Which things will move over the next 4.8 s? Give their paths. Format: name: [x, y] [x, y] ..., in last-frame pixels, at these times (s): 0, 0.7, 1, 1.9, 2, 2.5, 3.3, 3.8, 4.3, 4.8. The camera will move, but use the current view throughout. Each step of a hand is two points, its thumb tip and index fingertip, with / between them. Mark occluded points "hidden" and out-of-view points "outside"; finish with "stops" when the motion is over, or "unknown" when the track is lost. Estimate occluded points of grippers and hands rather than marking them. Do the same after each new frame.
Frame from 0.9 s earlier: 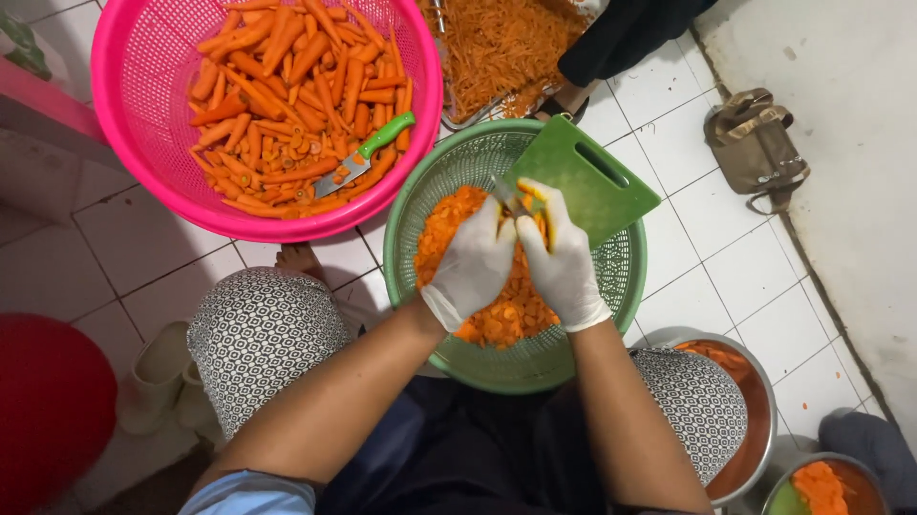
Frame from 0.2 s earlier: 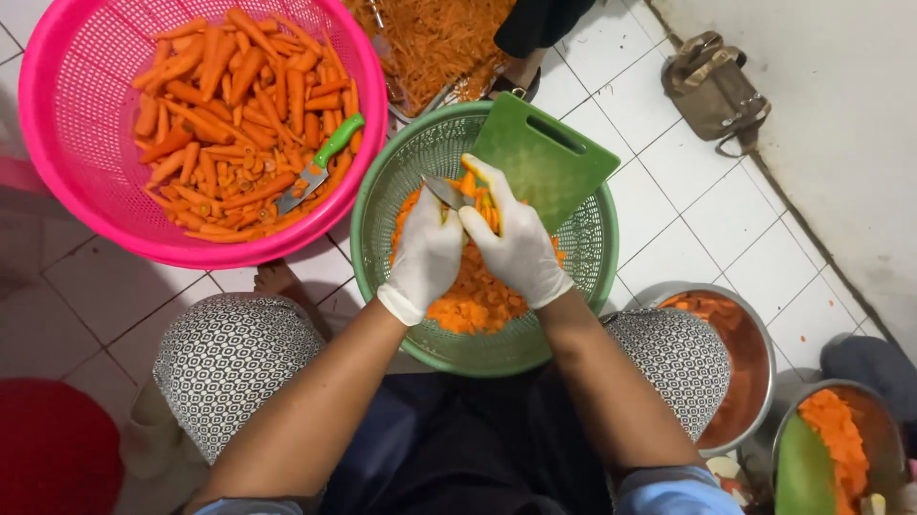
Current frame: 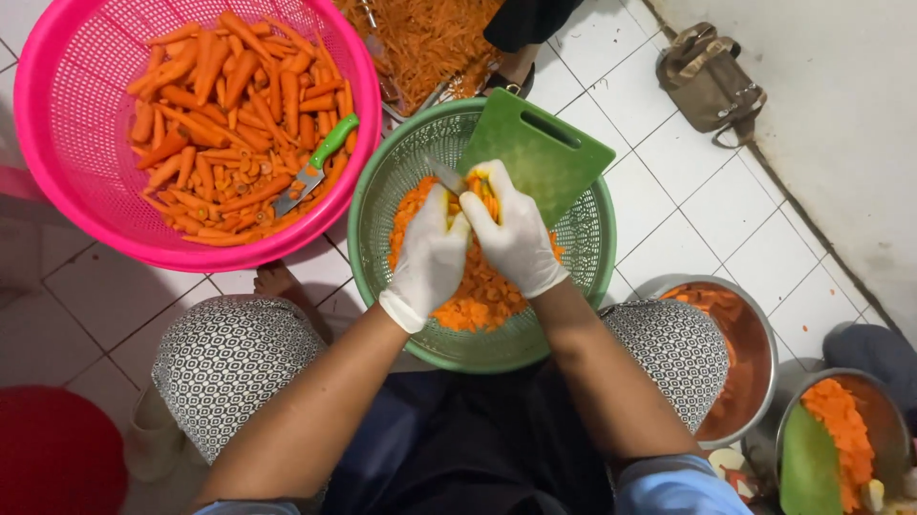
small paring knife: [453, 182] [442, 184] [457, 174] [436, 185] [438, 181] [430, 184] [437, 180] [440, 188] [454, 180] [470, 166]
carrot piece: [456, 199] [446, 200] [451, 193] [445, 196] [446, 194] [437, 193] [445, 193] [441, 196] [451, 200] [457, 210]
left hand: [469, 216]/[470, 202] [457, 211]/[464, 194] [464, 206]/[466, 200] [448, 208]/[454, 203] [459, 209]/[459, 198] [443, 205]/[450, 200] [462, 204]/[460, 188] [443, 197]/[447, 202] [461, 216]/[465, 220] [476, 228]/[460, 206]
right hand: [462, 202]/[465, 182] [457, 206]/[457, 172] [462, 192]/[462, 180] [450, 206]/[452, 165] [446, 200]/[452, 178] [445, 206]/[449, 166] [448, 197]/[456, 177] [454, 212]/[447, 162] [460, 194]/[466, 187] [481, 183]/[483, 188]

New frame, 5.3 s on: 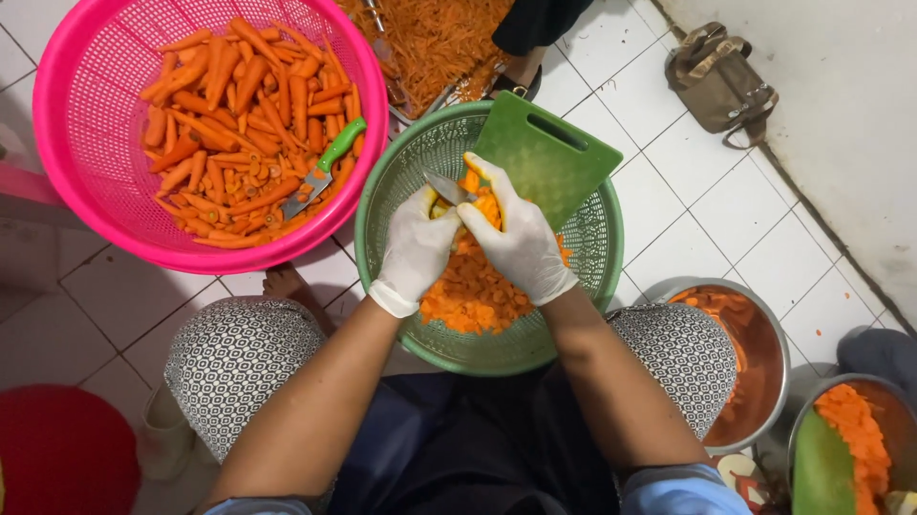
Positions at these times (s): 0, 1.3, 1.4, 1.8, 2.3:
left hand: [458, 209]/[464, 202] [461, 208]/[466, 203] [465, 208]/[465, 201] [476, 228]/[469, 214] [478, 225]/[474, 215]
right hand: [464, 217]/[467, 160] [458, 210]/[461, 165] [460, 206]/[467, 174] [463, 198]/[475, 192] [470, 195]/[477, 190]

